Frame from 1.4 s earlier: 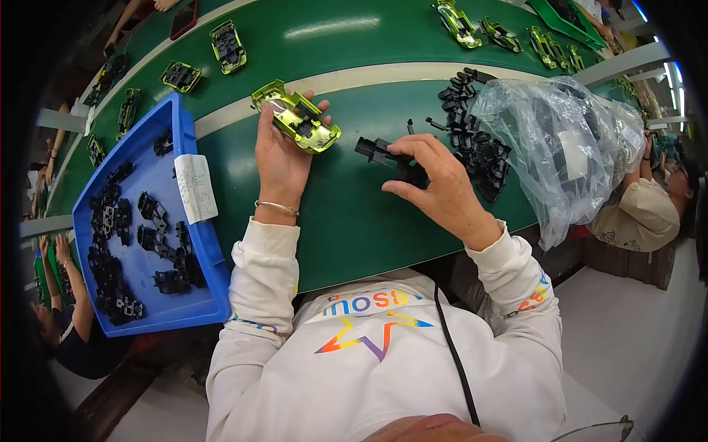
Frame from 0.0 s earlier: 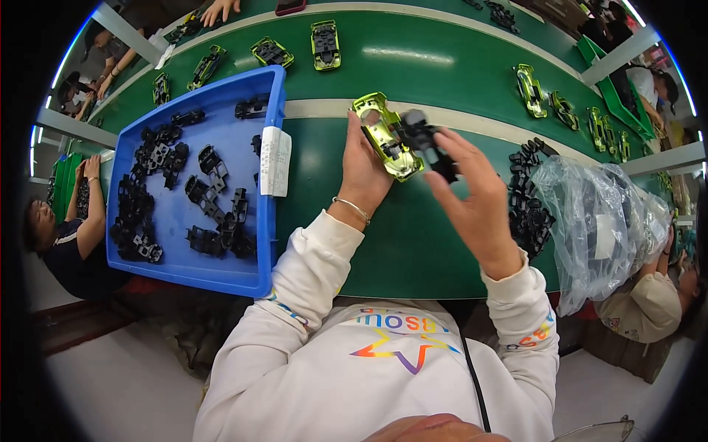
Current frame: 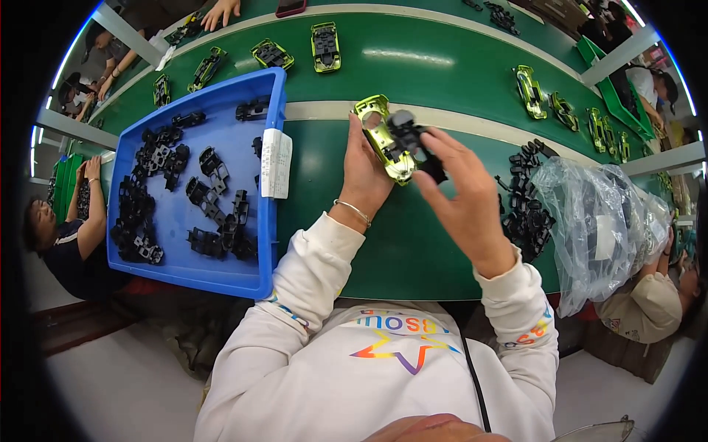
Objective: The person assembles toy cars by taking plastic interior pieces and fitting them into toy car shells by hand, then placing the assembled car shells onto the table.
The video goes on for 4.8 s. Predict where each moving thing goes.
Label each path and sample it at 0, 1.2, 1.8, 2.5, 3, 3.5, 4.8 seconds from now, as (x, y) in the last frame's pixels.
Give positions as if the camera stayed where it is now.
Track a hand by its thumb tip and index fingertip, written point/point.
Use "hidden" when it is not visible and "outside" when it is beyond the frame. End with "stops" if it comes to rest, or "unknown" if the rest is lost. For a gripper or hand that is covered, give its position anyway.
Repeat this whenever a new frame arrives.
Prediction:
lime green toy car shell: (384, 139) (383, 136) (394, 152) (408, 161) (399, 153) stops
black plastic car interior: (416, 146) (386, 132) (395, 147) (407, 155) (400, 149) stops
left hand: (349, 115)/(388, 109) (348, 123)/(392, 110) (384, 132)/(407, 127) (408, 145)/(419, 138) (358, 121)/(410, 125) (367, 124)/(410, 129) (379, 126)/(416, 131)
right hand: (426, 175)/(436, 138) (404, 169)/(395, 137) (422, 164)/(412, 136) (404, 122)/(405, 116) (402, 176)/(401, 134) (415, 176)/(404, 138) (428, 159)/(403, 131)

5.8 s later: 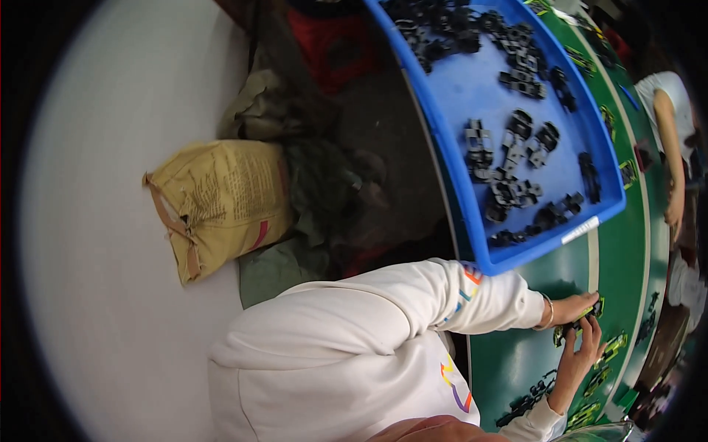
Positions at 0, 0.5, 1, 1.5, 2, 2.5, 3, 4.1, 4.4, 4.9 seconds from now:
lime green toy car shell: (579, 320) (584, 317) (582, 325) (583, 323) (579, 338) (573, 337) (576, 311) (547, 333) (552, 343) (556, 336)
black plastic car interior: (580, 318) (590, 315) (589, 327) (590, 325) (583, 336) (576, 335) (579, 309) (551, 329) (555, 340) (559, 333)
small black plastic part: hidden hidden hidden hidden hidden hidden (557, 394) (545, 341) hidden hidden
left hand: (597, 294)/(599, 307) (596, 286)/(594, 307) (596, 291)/(589, 314) (597, 288)/(595, 313) (584, 333)/(592, 321) (577, 330)/(585, 321) (587, 311)/(592, 302) (564, 316)/(567, 313) (554, 336)/(569, 321) (546, 335)/(572, 308)
right hand: (574, 334)/(583, 321) (575, 328)/(583, 317) (572, 336)/(577, 332) (571, 337)/(580, 333) (600, 323)/(596, 314) (594, 318)/(588, 311) (556, 395)/(562, 391) (549, 351)/(554, 334) (553, 337)/(555, 335) (556, 338)/(559, 326)

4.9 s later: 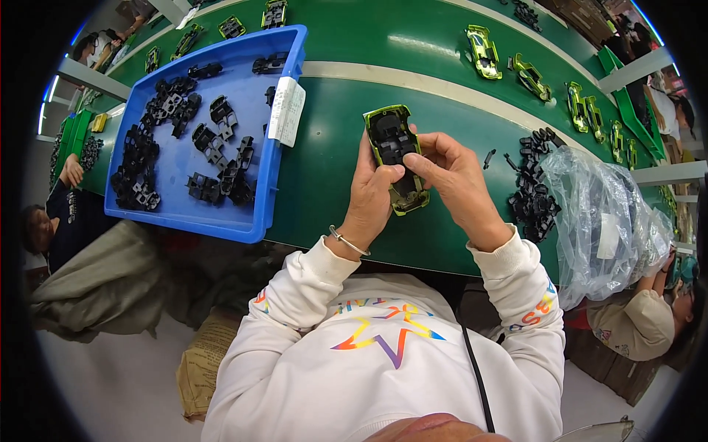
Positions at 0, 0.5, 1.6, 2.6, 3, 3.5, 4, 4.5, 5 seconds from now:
lime green toy car shell: (397, 159) (456, 98) (395, 19) stops
black plastic car interior: (396, 154) (455, 94) (395, 17) stops
lime green toy car shell: (482, 52) (482, 52) (482, 52) (482, 52) (482, 52) (482, 52) (459, 39) (459, 61) (456, 108)
left hand: (398, 170)/(393, 122) (426, 149)/(406, 116) (293, 249)/(297, 218) (128, 241)/(114, 240) (268, 124)/(264, 97) (250, 114)/(257, 103) (278, 114)/(265, 103) (264, 143)/(261, 111) (396, 155)/(393, 105)
right hand: (409, 156)/(407, 145) (458, 95)/(457, 92) (437, 28)/(449, 16) (299, 121)/(300, 90) (395, 127)/(389, 113) (509, 153)/(504, 141) (465, 64)/(466, 50) (455, 78)/(462, 62) (457, 153)/(464, 124)

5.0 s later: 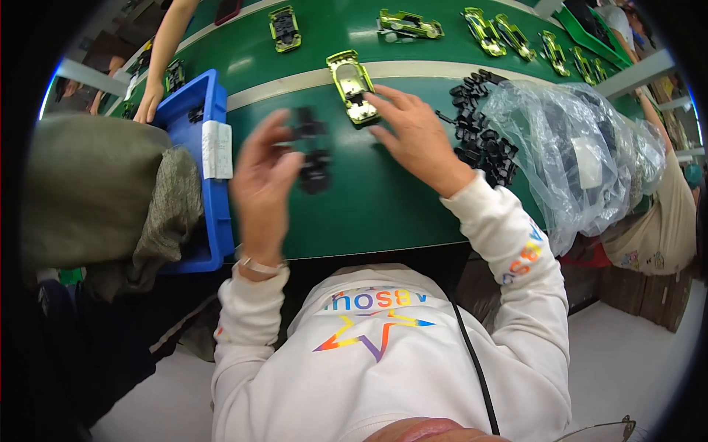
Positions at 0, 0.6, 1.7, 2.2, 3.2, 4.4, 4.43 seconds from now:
lime green toy car shell: (353, 87) (350, 88) (312, 114) (314, 112) (306, 108) (316, 108) (315, 109)
black plastic car interior: (311, 149) (395, 135) (365, 113) (317, 112) (299, 104) (310, 103) (309, 104)
left hand: (296, 157)/(281, 114) (321, 95)/(302, 78) (292, 105)/(306, 88) (280, 103)/(303, 88) (277, 108)/(303, 88) (285, 104)/(316, 87) (285, 105)/(315, 88)
right hand: (377, 129)/(372, 98) (406, 163)/(406, 132) (370, 139)/(370, 97) (332, 137)/(331, 93) (312, 122)/(312, 94) (313, 129)/(306, 102) (314, 130)/(307, 103)

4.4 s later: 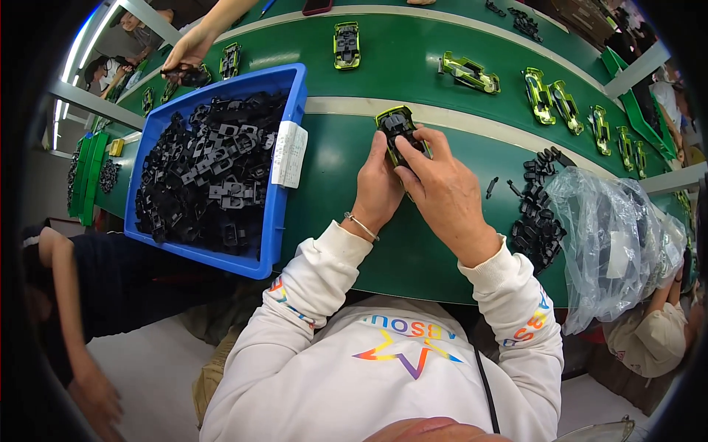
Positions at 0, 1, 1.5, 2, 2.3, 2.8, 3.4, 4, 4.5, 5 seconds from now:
lime green toy car shell: (404, 146) (418, 166) (408, 155) (410, 157) (405, 154) (405, 159) (410, 164) (413, 165) (425, 177) (424, 177)
black plastic car interior: (404, 141) (417, 161) (406, 151) (408, 152) (404, 149) (404, 153) (410, 158) (412, 158) (425, 170) (424, 171)
left hand: (376, 132)/(409, 125) (406, 151)/(417, 129) (372, 131)/(415, 126) (382, 136)/(403, 117) (377, 134)/(392, 108) (378, 136)/(387, 108) (385, 138)/(401, 118) (402, 147)/(416, 129) (419, 161)/(423, 134) (424, 164)/(424, 137)
right hand: (404, 170)/(405, 142) (412, 127)/(415, 132) (416, 183)/(397, 142) (424, 179)/(402, 140) (418, 176)/(395, 136) (420, 178)/(396, 139) (423, 182)/(405, 145) (421, 165)/(422, 129) (424, 135)/(421, 127) (418, 136)/(415, 133)

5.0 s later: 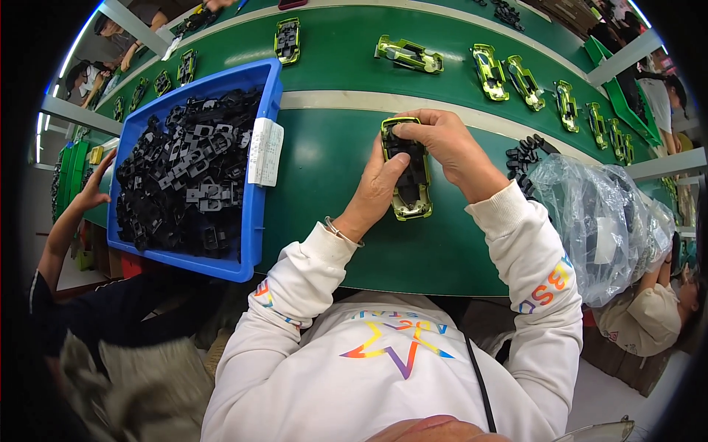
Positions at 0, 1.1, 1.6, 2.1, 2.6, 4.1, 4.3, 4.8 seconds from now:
lime green toy car shell: (406, 168) (410, 156) (392, 154) (376, 133) (367, 118) (395, 149) (397, 148) (424, 159)
black plastic car interior: (406, 162) (408, 150) (391, 148) (376, 129) (367, 113) (394, 143) (397, 143) (424, 154)
handful of small black plastic parts: hidden hidden hidden hidden hidden (540, 260) (541, 237) (555, 203)
left hand: (405, 156)/(405, 128) (411, 139)/(414, 127) (395, 137)/(396, 122) (381, 120)/(390, 111) (371, 107)/(383, 99) (400, 135)/(401, 119) (404, 136)/(403, 120) (423, 138)/(432, 132)
right hand: (399, 127)/(395, 124) (493, 194)/(482, 173) (520, 241)/(527, 225) (583, 341)/(592, 334) (496, 361)/(497, 358) (562, 257)/(551, 241) (549, 230)/(550, 211) (548, 200)/(556, 181)

